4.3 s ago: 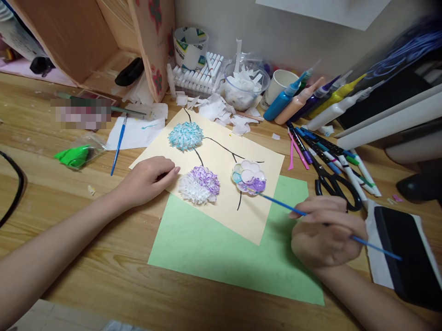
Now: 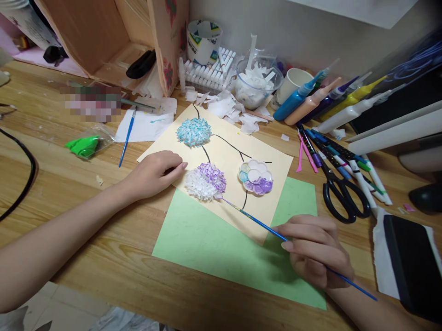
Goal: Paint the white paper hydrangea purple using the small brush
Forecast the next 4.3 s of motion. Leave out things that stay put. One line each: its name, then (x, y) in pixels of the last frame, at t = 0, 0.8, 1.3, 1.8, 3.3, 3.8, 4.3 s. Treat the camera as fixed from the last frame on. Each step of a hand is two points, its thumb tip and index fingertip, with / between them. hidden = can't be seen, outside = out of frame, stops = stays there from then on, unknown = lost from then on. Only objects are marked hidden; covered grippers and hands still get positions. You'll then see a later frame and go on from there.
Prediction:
small blue paintbrush: (298, 248) (351, 214) (296, 228) (288, 234) (298, 233) (339, 214) (354, 223)
right hand: (305, 256)/(279, 247) (363, 209)/(333, 211) (312, 238)/(280, 227) (301, 246)/(271, 235) (309, 241)/(281, 230) (365, 216)/(320, 215) (380, 231)/(332, 217)

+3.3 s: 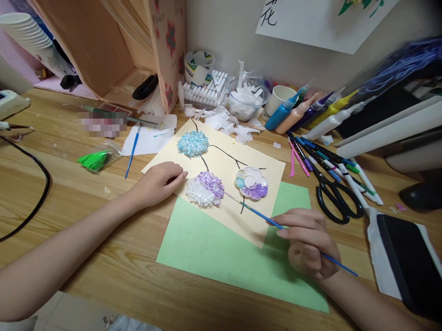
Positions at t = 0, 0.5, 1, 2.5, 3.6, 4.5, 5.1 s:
small blue paintbrush: (290, 234) (324, 213) (336, 220) (276, 225) (321, 226) (325, 225) (277, 223)
right hand: (300, 240)/(275, 232) (345, 214)/(309, 215) (356, 225)/(318, 217) (287, 234)/(267, 229) (309, 228)/(279, 219) (343, 228)/(307, 221) (288, 229)/(268, 225)

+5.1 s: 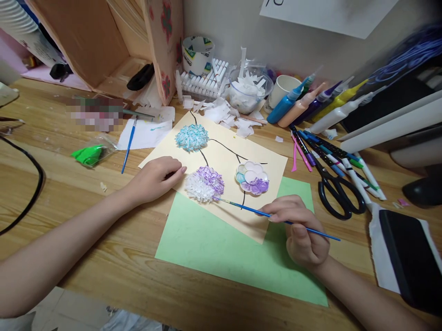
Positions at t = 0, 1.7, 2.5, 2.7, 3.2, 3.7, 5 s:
small blue paintbrush: (279, 219) (287, 169) (297, 145) (300, 139) (310, 157) (310, 157) (279, 202)
cream sheet with paper hydrangeas: (216, 172) (222, 182) (215, 148) (215, 149) (219, 149) stops
flower-shaped paint palette: (252, 178) (263, 186) (248, 149) (252, 150) stops
left hand: (185, 170)/(172, 180) (170, 155)/(165, 159) (163, 133)/(160, 139) (158, 130)/(157, 132) (160, 137)/(159, 132) (159, 139)/(159, 131) (160, 142)/(159, 131)
right hand: (290, 225)/(269, 221) (332, 168)/(314, 169) unknown

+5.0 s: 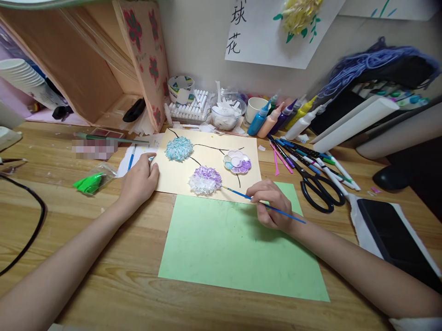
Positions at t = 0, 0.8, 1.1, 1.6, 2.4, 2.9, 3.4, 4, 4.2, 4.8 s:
small blue paintbrush: (264, 204) (265, 210) (263, 210) (296, 175) (290, 165) (268, 196) (265, 198) (274, 200) (275, 197) (283, 165)
right hand: (257, 201)/(252, 203) (259, 205)/(251, 210) (258, 206)/(250, 211) (295, 173)/(279, 178) (290, 161)/(276, 169) (271, 195)/(254, 199) (264, 197)/(250, 200) (270, 197)/(253, 200) (275, 194)/(259, 193) (282, 160)/(274, 165)

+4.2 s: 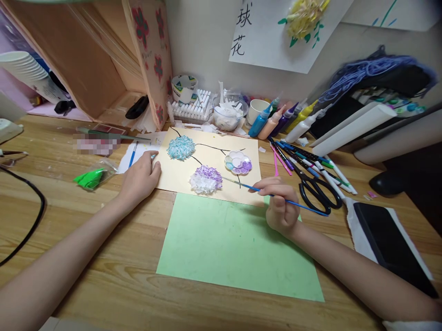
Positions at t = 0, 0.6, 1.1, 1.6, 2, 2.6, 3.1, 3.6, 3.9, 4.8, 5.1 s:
small blue paintbrush: (275, 197) (283, 166) (269, 171) (247, 192) (250, 192) (246, 192) (251, 191) (254, 190) (300, 171) (269, 181) (248, 200)
left hand: (159, 162)/(157, 153) (157, 162)/(155, 153) (155, 164)/(158, 156) (156, 168)/(164, 170) stops
right hand: (274, 194)/(259, 193) (282, 162)/(275, 167) (273, 174)/(261, 170) (252, 195)/(236, 194) (253, 194)/(237, 194) (250, 193)/(236, 193) (251, 193)/(237, 192) (255, 192)/(240, 191) (307, 169)/(286, 178) (280, 184)/(265, 182) (252, 205)/(238, 200)

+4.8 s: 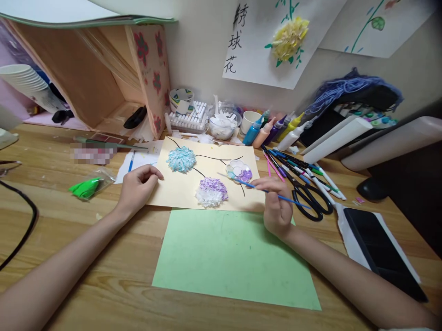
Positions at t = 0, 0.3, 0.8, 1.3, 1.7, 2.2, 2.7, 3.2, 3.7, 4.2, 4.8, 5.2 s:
small blue paintbrush: (262, 189) (243, 208) (254, 199) (247, 153) (228, 163) (227, 165) (235, 159) (233, 162) (225, 167) (224, 168) (228, 166) (230, 163)
left hand: (155, 178)/(161, 180) (156, 178)/(161, 181) (167, 180)/(168, 173) (172, 181)/(174, 168) stops
right hand: (273, 192)/(259, 190) (247, 213)/(233, 208) (251, 201)/(241, 198) (243, 151)/(237, 162) (221, 164)/(222, 177) (221, 165)/(222, 176) (224, 163)/(226, 174) (225, 162)/(226, 174) (219, 169)/(220, 179) (217, 169)/(218, 179) (220, 167)/(220, 179) (222, 165)/(223, 177)

